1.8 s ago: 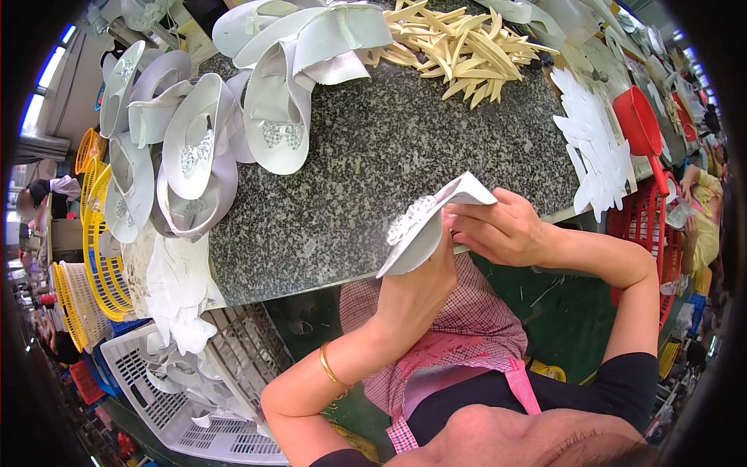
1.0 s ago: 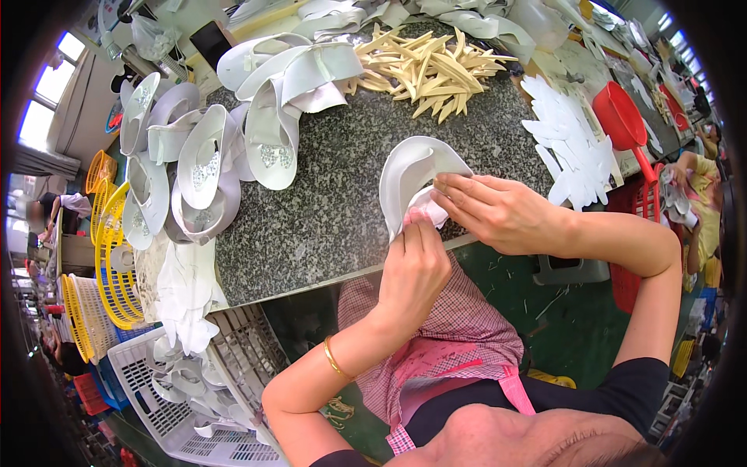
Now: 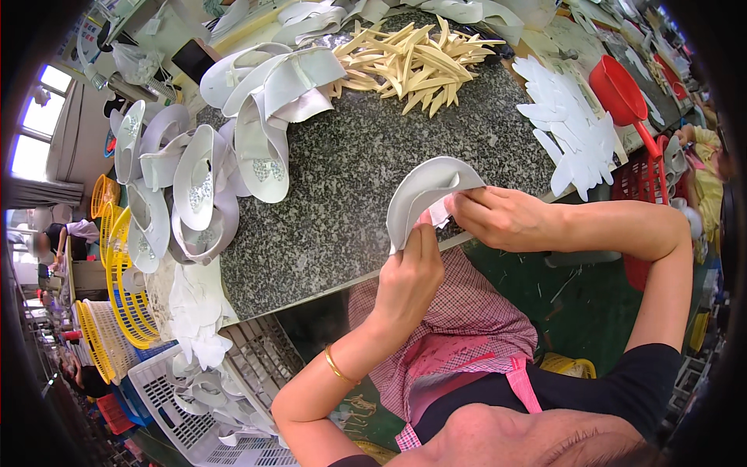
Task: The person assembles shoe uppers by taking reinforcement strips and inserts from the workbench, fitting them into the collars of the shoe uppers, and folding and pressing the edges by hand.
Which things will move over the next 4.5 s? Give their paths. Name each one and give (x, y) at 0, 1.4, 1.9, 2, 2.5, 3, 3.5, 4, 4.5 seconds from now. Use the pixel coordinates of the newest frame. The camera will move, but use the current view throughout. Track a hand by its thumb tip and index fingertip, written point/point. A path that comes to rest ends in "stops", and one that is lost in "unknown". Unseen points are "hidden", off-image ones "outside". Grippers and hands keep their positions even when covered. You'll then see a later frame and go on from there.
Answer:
white shoe upper with rhinestone bow: (428, 196) (404, 162) (401, 160) (402, 163) (418, 185) (418, 190) (404, 215) (399, 198) (393, 206)
left hand: (422, 252)/(420, 215) (431, 213)/(430, 213) (432, 198)/(428, 204) (436, 193)/(428, 202) (442, 211)/(428, 215) (432, 244)/(431, 225) (410, 261)/(406, 231) (407, 262)/(403, 229) (406, 278)/(411, 258)
right hand: (481, 224)/(460, 204) (470, 187)/(457, 178) (472, 181)/(457, 172) (475, 185)/(460, 174) (485, 199)/(475, 191) (462, 222)/(442, 202) (456, 233)/(449, 219) (450, 232)/(438, 214) (431, 246)/(420, 233)

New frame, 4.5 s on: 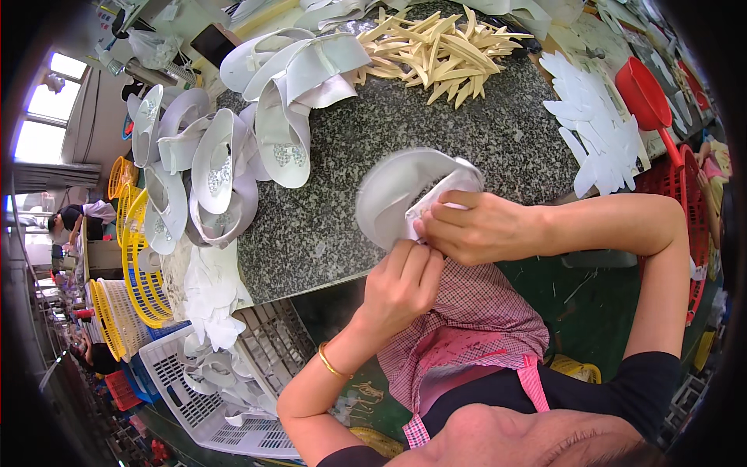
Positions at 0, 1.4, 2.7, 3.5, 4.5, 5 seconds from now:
white shoe upper with rhinestone bow: (414, 196) (389, 208) (385, 215) (394, 226) (402, 222) (404, 210)
left hand: (424, 270)/(430, 250) (400, 260)/(391, 239) (383, 258)/(378, 242) (374, 271)/(380, 260) (404, 270)/(417, 242) (396, 267)/(412, 246)
right hand: (451, 239)/(440, 225) (442, 228)/(430, 219) (406, 250)/(398, 238) (422, 265)/(404, 252) (449, 262)/(438, 259) (458, 222)/(435, 203)

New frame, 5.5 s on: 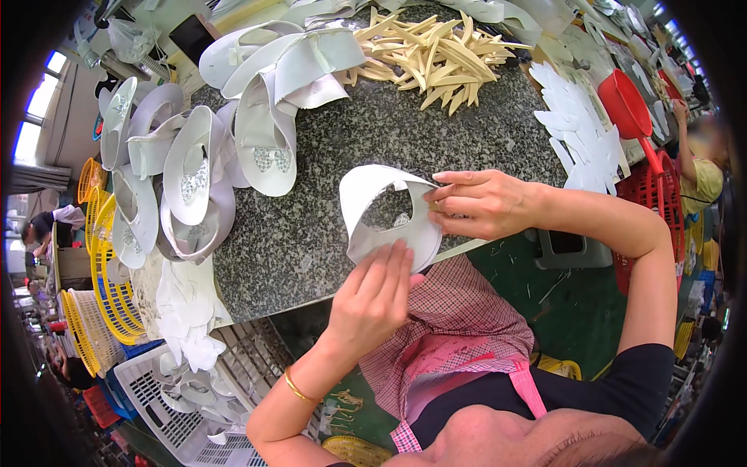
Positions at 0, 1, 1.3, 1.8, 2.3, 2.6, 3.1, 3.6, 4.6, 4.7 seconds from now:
white shoe upper with rhinestone bow: (391, 217) (369, 212) (363, 214) (368, 220) (366, 222) (364, 222) (376, 274) (449, 234) (421, 223) (424, 225)
left hand: (413, 276)/(404, 250) (371, 266)/(368, 263) (368, 268)/(375, 258) (369, 274)/(362, 261) (364, 280)/(363, 268) (360, 283)/(355, 276) (348, 289)/(330, 270) (397, 228)/(410, 259) (397, 211)/(413, 221) (398, 210)/(416, 218)
right hand: (456, 220)/(446, 215) (386, 279)/(392, 261) (384, 272)/(392, 260) (387, 274)/(388, 266) (399, 282)/(396, 279) (391, 276)/(378, 268) (438, 273)/(421, 252) (471, 170)/(455, 169) (438, 268)/(441, 269) (437, 267)/(439, 271)

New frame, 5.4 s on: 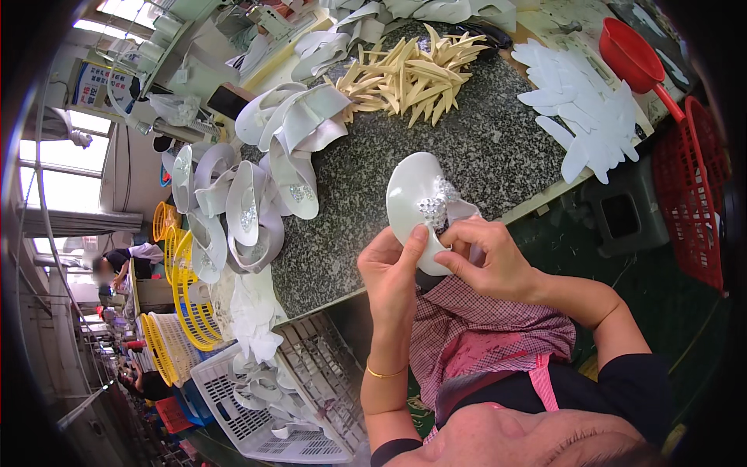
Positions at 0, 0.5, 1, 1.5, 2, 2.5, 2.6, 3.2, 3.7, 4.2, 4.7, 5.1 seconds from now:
white shoe upper with rhinestone bow: (426, 212) (418, 218) (425, 216) (430, 209) (418, 215) (386, 211) (396, 219) (418, 219) (456, 172) (449, 185) (419, 213) (414, 224)
left hand: (422, 227)/(425, 219) (418, 241)/(416, 225) (413, 234)/(421, 223) (414, 235)/(420, 219) (399, 232)/(400, 234) (344, 215)/(363, 215) (342, 211)/(361, 208) (355, 191)/(377, 181) (461, 216)/(448, 229) (471, 233)/(450, 226) (368, 237)/(371, 189) (358, 237)/(389, 225)
right hand: (439, 260)/(447, 257) (455, 251)/(454, 246) (461, 238)/(462, 230) (438, 246)/(438, 233) (413, 244)/(400, 231) (439, 219)/(431, 201) (445, 169)/(432, 160) (430, 178)/(419, 213) (457, 128)/(452, 157) (455, 150)/(455, 184) (450, 180)/(454, 228) (457, 165)/(453, 215)

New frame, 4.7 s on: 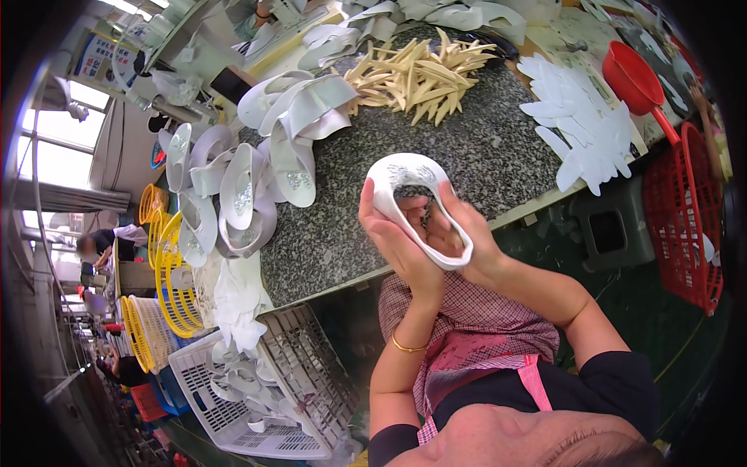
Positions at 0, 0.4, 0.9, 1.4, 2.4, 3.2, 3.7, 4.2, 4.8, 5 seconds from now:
white shoe upper with rhinestone bow: (418, 208) (412, 218) (418, 233) (443, 300) (316, 376) hidden hidden hidden hidden hidden
white shoe upper with loose lining: (320, 106) (320, 106) (320, 106) (320, 106) (320, 106) (316, 114) (303, 127) (350, 150) (350, 148) (335, 135)
white shoe upper with rhinestone bow: (293, 167) (293, 167) (293, 167) (293, 167) (293, 167) (290, 146) (297, 161) (251, 145) (278, 177) (278, 177)
white shoe upper with rhinestone bow: (279, 109) (279, 109) (279, 109) (279, 109) (279, 109) (279, 109) (279, 109) (279, 109) (318, 107) (301, 110)
left hand: (367, 226)/(371, 180) (355, 227)/(386, 218) (384, 230)/(408, 227) (435, 281)/(433, 274) (306, 395)/(297, 390) (317, 153)/(292, 163) (264, 117)/(280, 131) (217, 122)/(238, 137) (343, 119)/(322, 122) (310, 116)/(302, 122)
right hand: (450, 178)/(451, 225) (458, 165)/(450, 212) (427, 198)/(431, 224) (397, 244)/(439, 234) (321, 295)/(341, 293) (298, 105)/(299, 80) (304, 136)/(311, 117) (369, 173)/(371, 156) (338, 179)/(330, 168) (362, 176)/(358, 167)

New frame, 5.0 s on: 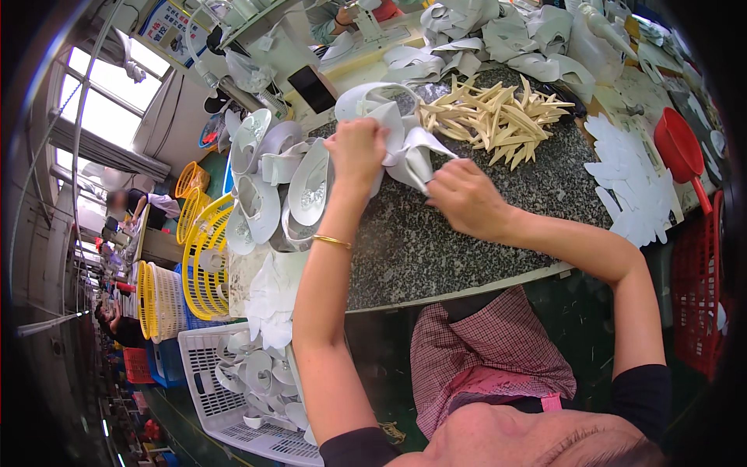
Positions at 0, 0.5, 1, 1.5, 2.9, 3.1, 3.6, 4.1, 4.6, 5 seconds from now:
white shoe upper with loose lining: (418, 159) (450, 192) (458, 236) (464, 225) (489, 222) (493, 251) (492, 265) (493, 270) stops
white shoe upper with rhinestone bow: (383, 126) (338, 127) (360, 132) (366, 134) (379, 130) stops
white shoe upper with rhinestone bow: (373, 102) (348, 106) (371, 110) (359, 110) (368, 104) stops
left hand: (391, 134)/(382, 138) (335, 127)/(330, 134) (347, 124)/(345, 132) (352, 122)/(354, 135) (479, 256)/(476, 241) (482, 288)/(476, 273) (487, 307)/(479, 283) (489, 314)/(479, 290) stops
right hand: (436, 203)/(436, 195) (477, 225)/(481, 225) (508, 211)/(497, 213) (388, 152)/(373, 139) (511, 241)/(513, 235) (506, 263)/(508, 256) (504, 291)/(501, 285) (504, 294)/(505, 287) (505, 301)/(506, 294) (503, 304)/(504, 296)

